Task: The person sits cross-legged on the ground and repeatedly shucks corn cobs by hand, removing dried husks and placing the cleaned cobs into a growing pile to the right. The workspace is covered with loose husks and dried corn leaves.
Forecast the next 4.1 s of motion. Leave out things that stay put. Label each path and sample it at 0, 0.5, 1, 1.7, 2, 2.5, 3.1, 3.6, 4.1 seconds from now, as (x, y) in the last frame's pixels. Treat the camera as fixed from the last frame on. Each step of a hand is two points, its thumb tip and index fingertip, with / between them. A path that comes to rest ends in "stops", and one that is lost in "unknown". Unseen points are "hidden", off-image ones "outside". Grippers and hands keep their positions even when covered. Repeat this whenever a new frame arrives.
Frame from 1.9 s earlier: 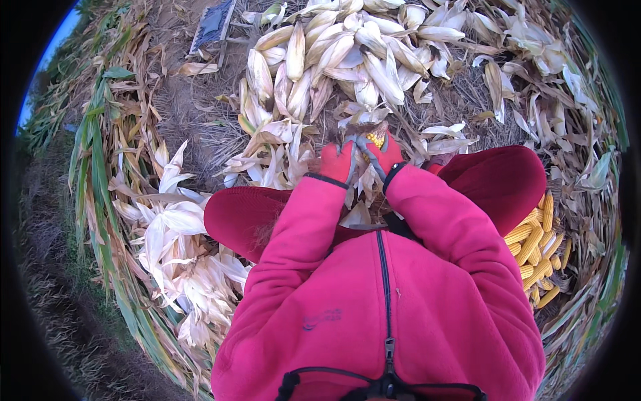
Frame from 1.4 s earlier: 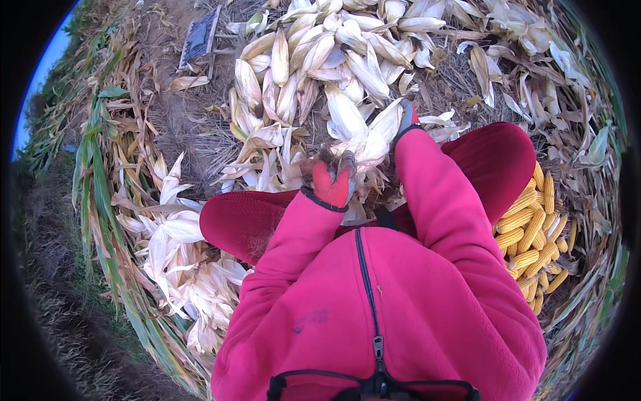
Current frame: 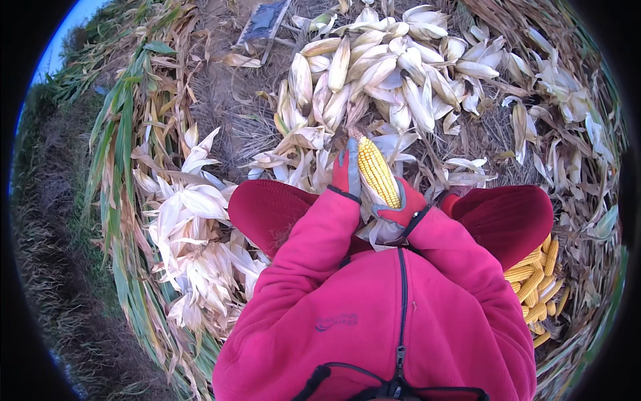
corn cob with pale husk: (378, 173) (374, 190) (374, 188) (441, 160) (423, 164) (407, 162) (354, 211) (388, 179) (446, 154)
bunch of dried corn husk: (381, 229) (383, 228) (378, 228) (383, 191) (400, 214) (402, 230) (403, 231) (405, 233) (353, 190)
left hand: (345, 144)/(364, 143) (338, 144)/(376, 137) (324, 142)/(332, 168) (327, 146)/(348, 160) (415, 199)/(407, 157) (414, 214)/(414, 191) (412, 224)/(415, 207) (406, 228)/(409, 217) (362, 195)/(358, 171)
right hand: (376, 213)/(386, 173) (389, 220)/(391, 176) (375, 223)/(375, 183) (470, 135)/(461, 134) (431, 140)/(432, 134) (403, 163)/(395, 151) (363, 235)/(366, 199) (384, 178)/(373, 180) (447, 127)/(429, 136)

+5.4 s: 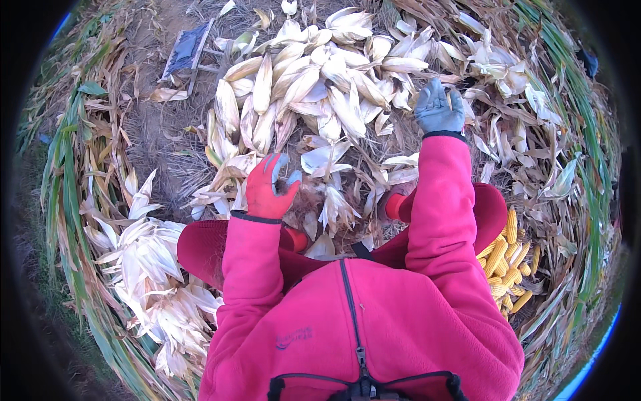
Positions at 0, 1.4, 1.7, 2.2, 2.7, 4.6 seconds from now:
corn cob with pale husk: (347, 112) (327, 126) (298, 174) (307, 194) (316, 178) (334, 179)
left hand: (294, 183)/(281, 157) (297, 159)/(286, 144) (268, 159)/(277, 154) (274, 169)/(295, 164) (274, 167)/(282, 169) (305, 180)/(307, 167)
right hand: (454, 95)/(440, 81) (327, 152)/(331, 133) (320, 204)/(321, 159) (317, 226)/(315, 193) (340, 203)/(343, 162) (343, 152)/(325, 156)

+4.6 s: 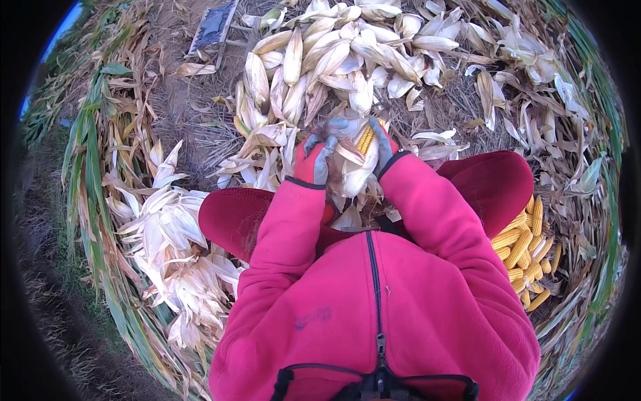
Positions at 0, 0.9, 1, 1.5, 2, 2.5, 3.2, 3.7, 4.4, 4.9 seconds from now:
corn cob with pale husk: (366, 145) (371, 143) (362, 134) (315, 135) (317, 156) (318, 170) (329, 167) (387, 139) (375, 134) (352, 137)
left hand: (337, 143)/(339, 131) (351, 162)/(343, 148) (362, 163)/(352, 144) (333, 144)/(325, 134) (275, 131)/(295, 122) (267, 141)/(292, 133) (258, 137)/(278, 156) (280, 135)/(297, 158) (375, 168)/(364, 142) (378, 185)/(379, 168)
right hand: (375, 120)/(356, 124) (387, 104)/(383, 107) (378, 107)/(365, 111) (360, 127)/(356, 121) (344, 188)/(334, 155) (356, 204)/(334, 175) (347, 198)/(332, 171) (409, 112)/(391, 117) (386, 105)/(375, 108) (341, 150)/(344, 127)

